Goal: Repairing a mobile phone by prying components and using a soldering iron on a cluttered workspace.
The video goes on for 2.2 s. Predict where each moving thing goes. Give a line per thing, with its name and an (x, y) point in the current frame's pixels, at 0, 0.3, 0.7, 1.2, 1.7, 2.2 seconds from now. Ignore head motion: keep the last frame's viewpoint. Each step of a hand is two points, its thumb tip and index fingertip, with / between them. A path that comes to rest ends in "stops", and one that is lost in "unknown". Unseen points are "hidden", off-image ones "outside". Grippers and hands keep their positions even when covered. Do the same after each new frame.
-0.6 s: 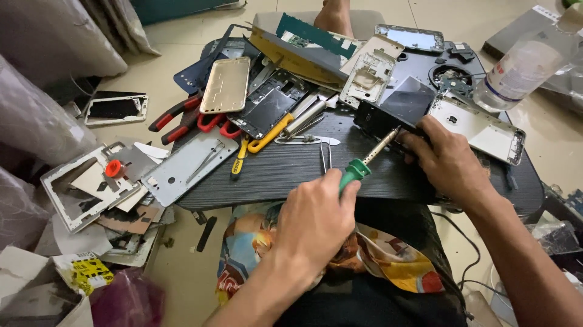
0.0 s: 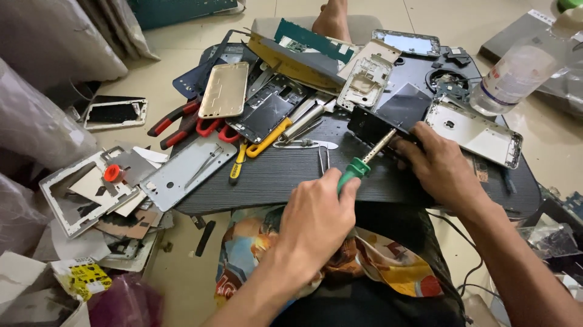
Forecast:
black phone frame: (383, 130) (387, 127) (397, 121) (449, 126) (446, 125) (406, 112)
left hand: (351, 183)/(347, 196) (342, 177)/(357, 198) stops
right hand: (402, 147)/(405, 148) (406, 142)/(405, 143) (412, 132)/(410, 139) (481, 129)/(480, 131) (488, 127)/(478, 125) (453, 127)/(440, 115)

